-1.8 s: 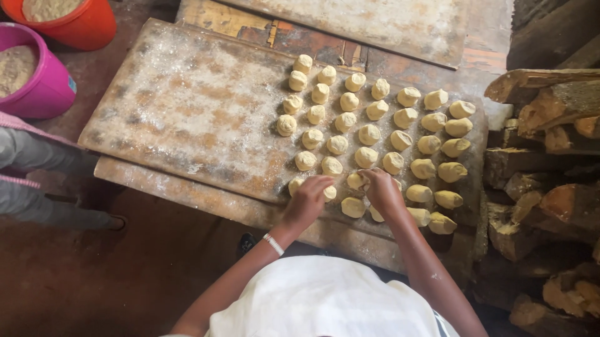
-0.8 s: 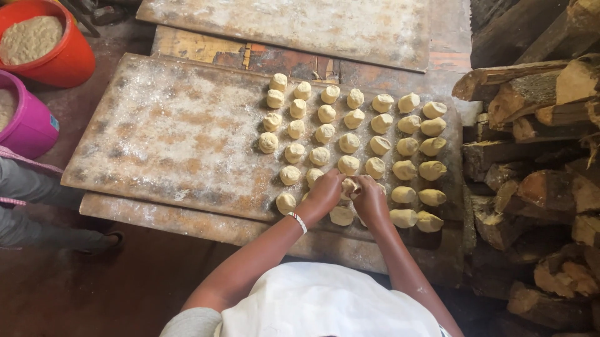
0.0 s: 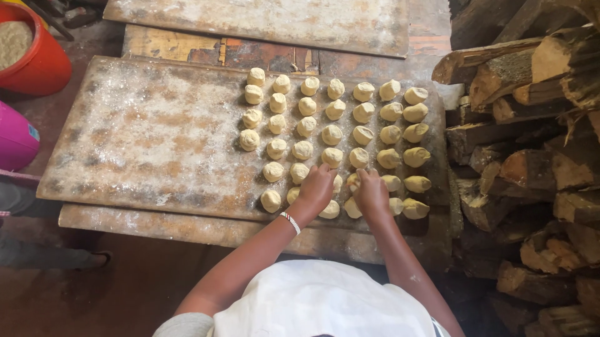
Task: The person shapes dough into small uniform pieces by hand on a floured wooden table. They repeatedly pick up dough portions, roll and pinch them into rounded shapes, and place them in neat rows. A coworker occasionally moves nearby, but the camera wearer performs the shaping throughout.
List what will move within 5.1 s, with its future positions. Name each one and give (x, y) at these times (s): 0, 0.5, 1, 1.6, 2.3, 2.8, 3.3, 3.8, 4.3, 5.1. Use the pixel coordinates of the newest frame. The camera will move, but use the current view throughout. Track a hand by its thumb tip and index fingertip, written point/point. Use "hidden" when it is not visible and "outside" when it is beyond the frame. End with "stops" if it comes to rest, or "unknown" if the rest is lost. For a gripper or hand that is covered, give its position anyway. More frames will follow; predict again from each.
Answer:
pale dough piece: hidden hidden hidden hidden hidden hidden (201, 137) (202, 131) (248, 163) (251, 158)
pale dough piece: hidden hidden hidden hidden hidden hidden hidden (148, 123) (159, 123) (225, 182)
left hand: (331, 180)/(333, 179) (329, 183)/(329, 183) (326, 181)/(332, 180) (326, 181)/(327, 186) (240, 181)/(239, 176) (150, 167)/(152, 162) (159, 130)/(151, 110) (155, 127)/(168, 119) (162, 135)/(164, 119) (225, 189)/(237, 168)
right hand: (363, 188)/(359, 172) (364, 186)/(361, 172) (343, 190)/(338, 183) (350, 187)/(341, 184) (359, 202)/(355, 195) (250, 192)/(249, 184) (200, 148)/(208, 122) (202, 139)/(204, 124) (258, 173)/(254, 158) (228, 196)/(232, 175)

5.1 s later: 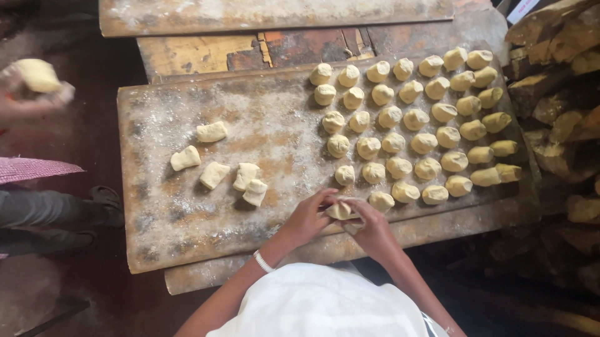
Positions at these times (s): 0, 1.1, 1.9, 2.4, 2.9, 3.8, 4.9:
pale dough piece: (339, 211) (356, 205) (347, 188) stops
pale dough piece: hidden (330, 159) (308, 118) (293, 80) (299, 74) stops
pale dough piece: (212, 132) (212, 132) (212, 132) (212, 132) (227, 116) (307, 94) (303, 101)
left hand: (335, 216)/(338, 190) (330, 172)/(325, 153) (312, 129)/(307, 110) (284, 82)/(292, 72) (242, 118)/(236, 98) (306, 102)/(307, 92) (303, 83)/(305, 76)
right hand: (340, 222)/(337, 199) (362, 221)/(359, 190) (317, 125)/(312, 109) (303, 81)/(295, 78) (309, 94)/(295, 75) (302, 103)/(305, 87) (308, 109)/(301, 95)

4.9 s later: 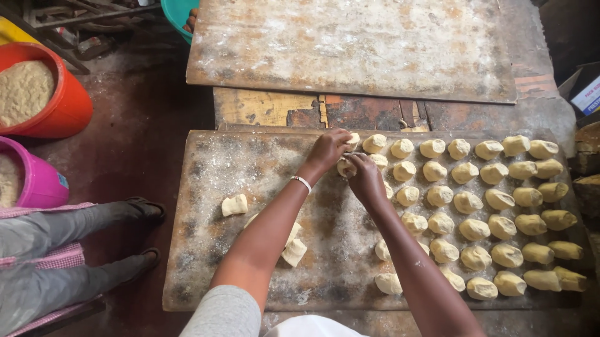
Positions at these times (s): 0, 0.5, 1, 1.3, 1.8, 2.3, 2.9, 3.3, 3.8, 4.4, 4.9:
pale dough piece: (294, 231) (294, 231) (294, 231) (294, 231) (328, 218) (353, 192) stops
pale dough piece: (294, 252) (294, 252) (294, 252) (294, 252) (294, 252) (294, 252) (294, 252) (294, 252) (312, 242) (359, 219) (358, 218)
left hand: (347, 146)/(351, 139) (349, 146)/(351, 129) (343, 140)/(349, 119) (291, 174)/(294, 163) (321, 224)/(323, 202) (347, 194)/(351, 178) (346, 189)/(347, 183) (320, 205)/(320, 190) (319, 250)/(315, 231) (351, 224)/(349, 209) (351, 220)/(355, 212)
right hand: (349, 172)/(344, 158) (345, 173)/(344, 157) (347, 175)/(348, 153) (312, 221)/(295, 209) (323, 223)/(317, 212) (353, 199)/(349, 183) (357, 192)/(355, 182) (356, 208)/(359, 182) (324, 257)/(323, 228) (360, 228)/(364, 211) (358, 223)/(358, 213)

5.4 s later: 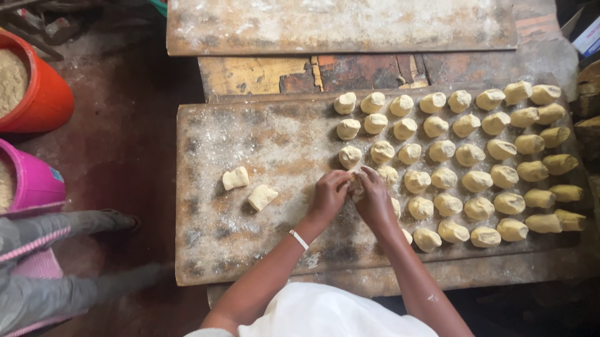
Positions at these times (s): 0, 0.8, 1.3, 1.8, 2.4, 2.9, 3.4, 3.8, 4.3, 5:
pale dough piece: (262, 197) (262, 197) (262, 197) (262, 197) (294, 214) (357, 217) (365, 214) (363, 209) (359, 208) (366, 217)
pale dough piece: (235, 178) (235, 178) (235, 178) (235, 178) (235, 178) (235, 178) (235, 178) (235, 178) (245, 167) (363, 239)
left hand: (349, 182)/(350, 173) (343, 157)/(348, 141) (341, 154)/(348, 141) (337, 160)/(344, 142) (299, 217)/(298, 197) (354, 219)/(358, 202) (359, 215)/(361, 202) (358, 206)/(358, 199) (252, 177)/(245, 158) (352, 241)/(356, 228)
right hand: (356, 192)/(356, 171) (363, 159)/(354, 140) (356, 157)/(350, 141) (364, 161)/(351, 140) (301, 225)/(298, 199) (364, 222)/(362, 204) (365, 220)/(365, 200) (365, 213)/(365, 197) (360, 227)/(355, 211) (371, 251)/(369, 230)

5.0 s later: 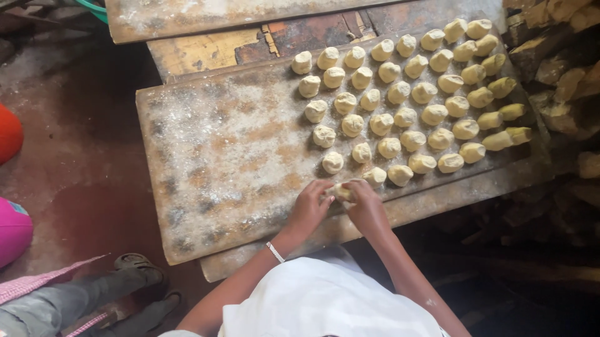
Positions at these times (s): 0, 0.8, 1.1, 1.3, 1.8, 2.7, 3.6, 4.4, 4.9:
pale dough piece: hidden hidden hidden hidden hidden hidden (261, 100) (274, 73) (272, 76)
left hand: (331, 200)/(332, 187) (340, 195)/(339, 188) (340, 195)/(338, 191) (342, 195)/(340, 191) (322, 193)/(320, 187) (193, 214)/(195, 208) (247, 119)/(239, 106) (268, 78)/(270, 69) (266, 72)/(266, 69)
right hand: (350, 204)/(344, 185) (352, 201)/(346, 187) (352, 196)/(348, 191) (357, 199)/(347, 191) (363, 200)/(360, 183) (277, 166)/(277, 153) (269, 115)/(272, 93) (273, 77)/(271, 70) (277, 70)/(272, 68)

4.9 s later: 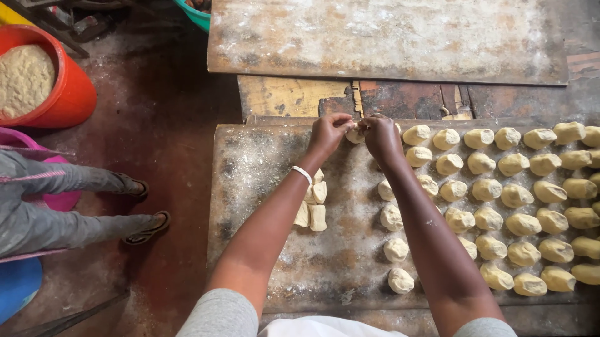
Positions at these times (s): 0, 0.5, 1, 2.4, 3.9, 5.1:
pale dough piece: (319, 192) (319, 192) (329, 194) (352, 157) (367, 157) (367, 157)
pale dough piece: (318, 175) (318, 175) (296, 180) hidden (369, 186) (369, 185)
pale dough piece: (318, 217) (318, 217) (318, 217) (318, 217) hidden (299, 198)
left hand: (351, 126)/(351, 122) (327, 133)/(328, 129) (299, 184)/(304, 169) (350, 155)/(349, 151) (359, 187)/(361, 178) (306, 203)/(300, 189)
right hand: (363, 129)/(358, 124) (344, 166)/(341, 160) (317, 198)/(326, 182) (355, 157)/(353, 150) (370, 190)/(368, 178) (308, 229)/(310, 203)

